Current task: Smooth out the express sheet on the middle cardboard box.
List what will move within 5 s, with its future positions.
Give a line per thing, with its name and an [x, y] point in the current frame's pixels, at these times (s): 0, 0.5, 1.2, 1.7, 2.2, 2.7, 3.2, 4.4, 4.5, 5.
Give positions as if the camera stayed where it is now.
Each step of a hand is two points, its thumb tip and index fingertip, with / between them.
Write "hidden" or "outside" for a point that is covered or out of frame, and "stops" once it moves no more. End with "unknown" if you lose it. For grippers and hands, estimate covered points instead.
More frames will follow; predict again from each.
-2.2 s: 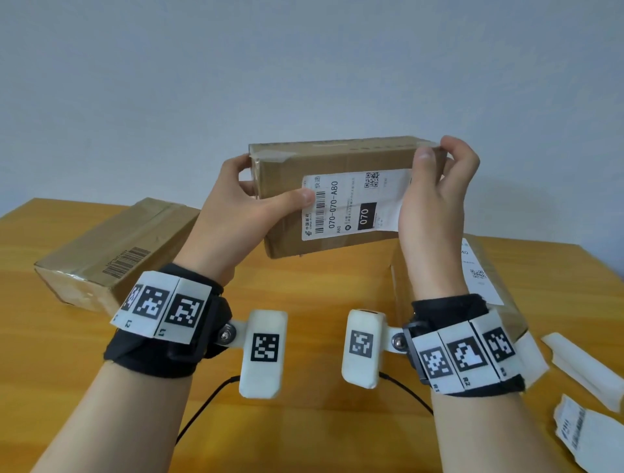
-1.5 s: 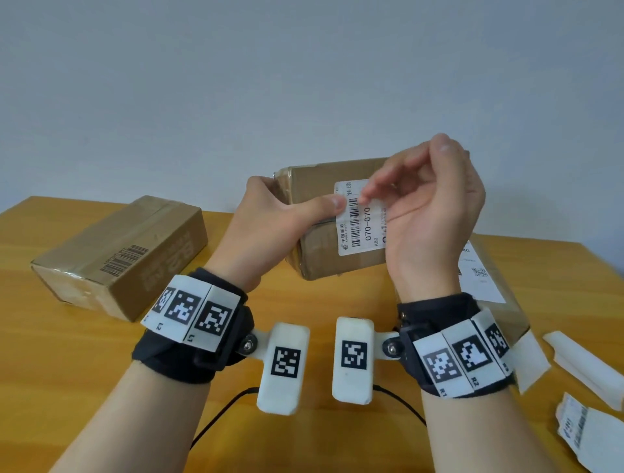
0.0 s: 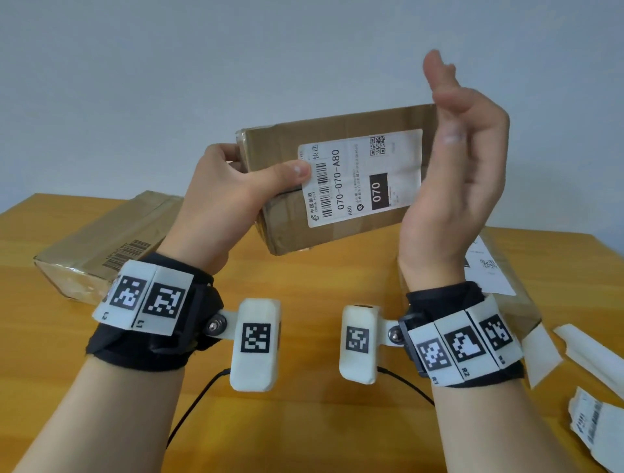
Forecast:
cardboard box with 070 label: [346, 178] [350, 167] [361, 182] [379, 180] [376, 180] [333, 170] [370, 185] [337, 159] [335, 148] [348, 157]
left hand: [311, 165]/[264, 150] [315, 173]/[279, 142] [342, 200]/[307, 162] [360, 218]/[332, 170] [350, 223]/[333, 168] [331, 197]/[292, 165] [362, 215]/[329, 168] [326, 190]/[300, 149] [321, 184]/[301, 147] [330, 192]/[302, 148]
right hand: [428, 139]/[423, 106] [401, 134]/[426, 108] [373, 125]/[437, 96] [377, 124]/[439, 115] [473, 111]/[427, 158] [383, 129]/[354, 199] [425, 119]/[368, 189] [413, 130]/[407, 137] [366, 143]/[376, 150] [344, 147]/[378, 140]

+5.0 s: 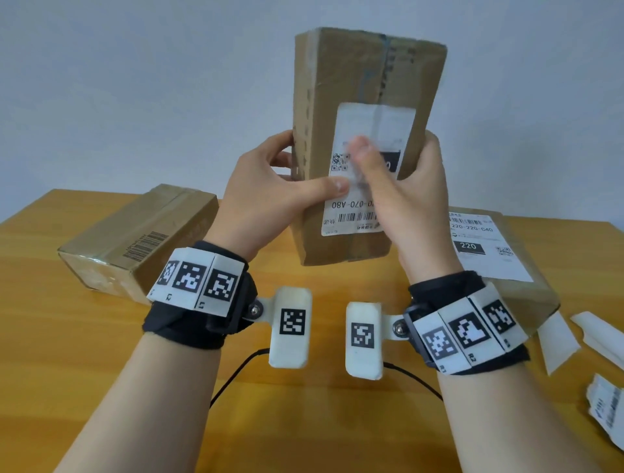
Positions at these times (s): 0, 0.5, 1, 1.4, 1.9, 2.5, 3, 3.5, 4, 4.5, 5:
cardboard box with 070 label: [363, 144] [402, 146] [421, 147] [382, 148] [375, 151] [391, 163] [386, 163] [355, 143] [380, 155] [377, 158] [372, 155]
left hand: [345, 180]/[316, 136] [389, 206]/[332, 147] [393, 220]/[346, 144] [370, 203]/[320, 140] [372, 182]/[336, 137] [373, 217]/[351, 154] [369, 218]/[348, 148] [354, 188]/[308, 123] [358, 201]/[332, 130] [354, 198]/[320, 134] [365, 182]/[316, 138]
right hand: [361, 134]/[393, 126] [461, 117]/[441, 137] [550, 116]/[478, 114] [501, 144]/[474, 157] [439, 106]/[383, 195] [527, 111]/[425, 163] [564, 131]/[490, 153] [434, 129]/[414, 171] [450, 126]/[397, 179] [517, 144]/[485, 141] [446, 113]/[407, 131]

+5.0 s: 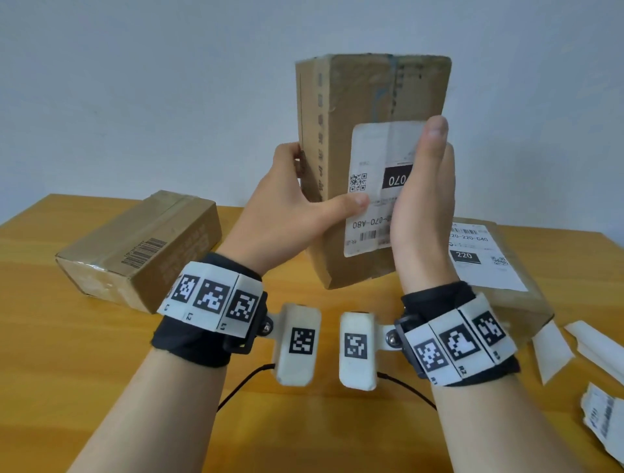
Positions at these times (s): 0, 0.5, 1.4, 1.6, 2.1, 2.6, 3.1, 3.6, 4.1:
cardboard box with 070 label: [371, 166] [385, 162] [350, 165] [352, 169] [343, 182] [336, 183] [364, 196] [370, 182] [363, 184]
left hand: [364, 192]/[316, 148] [375, 211]/[323, 155] [327, 154]/[312, 138] [315, 152]/[324, 143] [312, 158]/[326, 170] [307, 145]/[324, 174] [358, 185]/[309, 141] [356, 167]/[320, 139] [345, 175]/[318, 141]
right hand: [443, 127]/[405, 143] [451, 127]/[432, 156] [350, 144]/[364, 140] [355, 139]/[363, 131] [386, 140]/[376, 175] [378, 141]/[361, 138] [427, 127]/[396, 160] [424, 122]/[416, 135] [479, 130]/[419, 166]

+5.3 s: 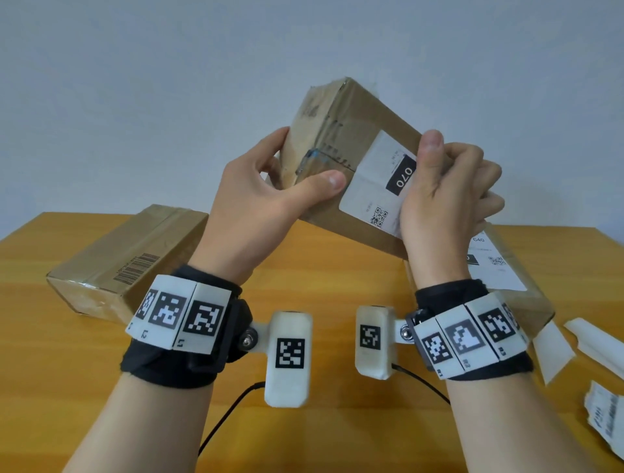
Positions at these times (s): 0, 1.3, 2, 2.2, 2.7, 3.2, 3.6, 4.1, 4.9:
cardboard box with 070 label: [371, 171] [354, 173] [366, 180] [373, 186] [377, 189] [368, 183] [361, 179] [303, 147] [318, 154]
left hand: [337, 172]/[321, 141] [295, 181]/[275, 147] [345, 198]/[307, 163] [361, 207]/[333, 174] [360, 217]/[343, 174] [348, 204]/[327, 169] [337, 195]/[310, 162] [277, 149]/[260, 166] [295, 186]/[295, 174]
right hand: [435, 135]/[433, 161] [430, 140]/[450, 132] [363, 140]/[448, 112] [359, 148]/[433, 130] [414, 138]/[424, 155] [470, 127]/[412, 146] [419, 137]/[411, 160] [346, 166]/[349, 170] [352, 184]/[359, 149]

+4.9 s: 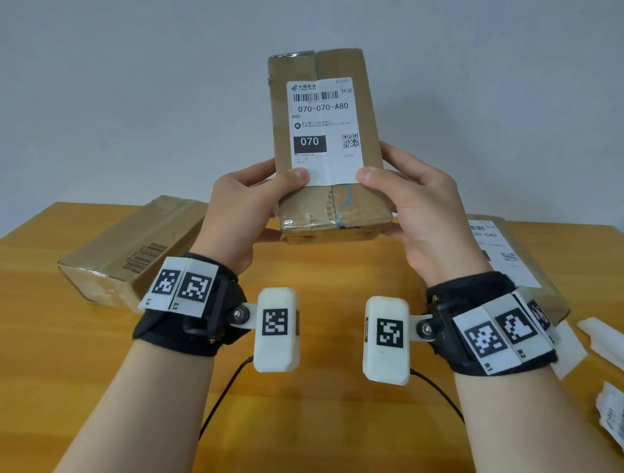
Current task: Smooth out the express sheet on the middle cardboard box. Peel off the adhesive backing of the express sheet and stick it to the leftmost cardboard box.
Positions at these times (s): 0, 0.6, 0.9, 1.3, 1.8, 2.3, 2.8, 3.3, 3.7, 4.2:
cardboard box with 070 label: [327, 144] [326, 161] [345, 182] [357, 249] [373, 279] stops
express sheet with backing: [610, 414] [610, 414] [610, 414] [610, 414] [610, 414] [610, 414] outside [473, 230] [319, 228] [303, 236]
left hand: [303, 177]/[302, 165] [295, 192]/[307, 184] [309, 211]/[328, 211] [326, 238]/[333, 228] [405, 269]/[415, 246] [586, 319]/[609, 311] [576, 299]/[604, 292] [447, 207]/[448, 227] [304, 184]/[309, 207] [264, 175]/[277, 206]
right hand: [360, 176]/[369, 140] [363, 186]/[365, 154] [384, 200]/[377, 168] [403, 242]/[395, 206] [482, 255]/[471, 267] outside outside [553, 245]/[544, 222] [376, 243]/[358, 286] [317, 271]/[322, 282]

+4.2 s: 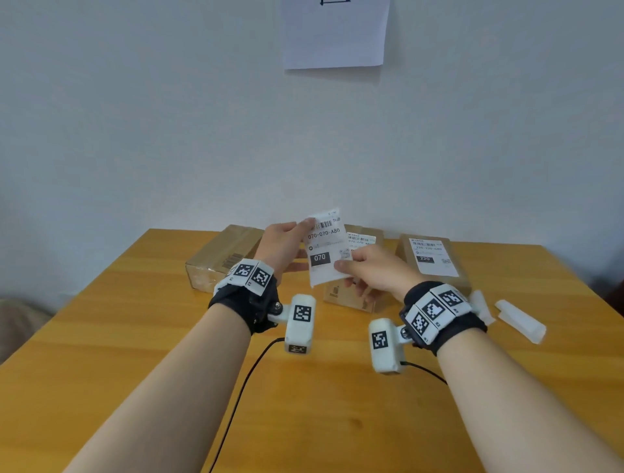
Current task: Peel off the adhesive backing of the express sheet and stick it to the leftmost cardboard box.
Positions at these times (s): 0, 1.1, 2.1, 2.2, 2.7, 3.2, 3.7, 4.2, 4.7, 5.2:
cardboard box with printed barcode: [226, 257] [314, 273] [360, 295] stops
express sheet with backing: [328, 247] [371, 259] [340, 246] [339, 246] [344, 238] [346, 240] [352, 244] [349, 252] [348, 240] [342, 241]
left hand: [310, 218]/[315, 232] [318, 277]/[308, 264] [323, 219]/[326, 235] [323, 223]/[326, 237] [339, 227]/[343, 227] [344, 232]/[346, 221] [342, 225]/[347, 228] [340, 228]/[345, 230] [345, 231]/[348, 237] [311, 227]/[320, 231]
right hand: [336, 263]/[338, 269] [384, 250]/[384, 265] [349, 256]/[361, 259] [353, 258]/[367, 248] [344, 213]/[341, 231] [349, 219]/[345, 224] [359, 219]/[353, 221] [348, 216]/[346, 237] [346, 230]/[343, 240] [352, 229]/[347, 234]

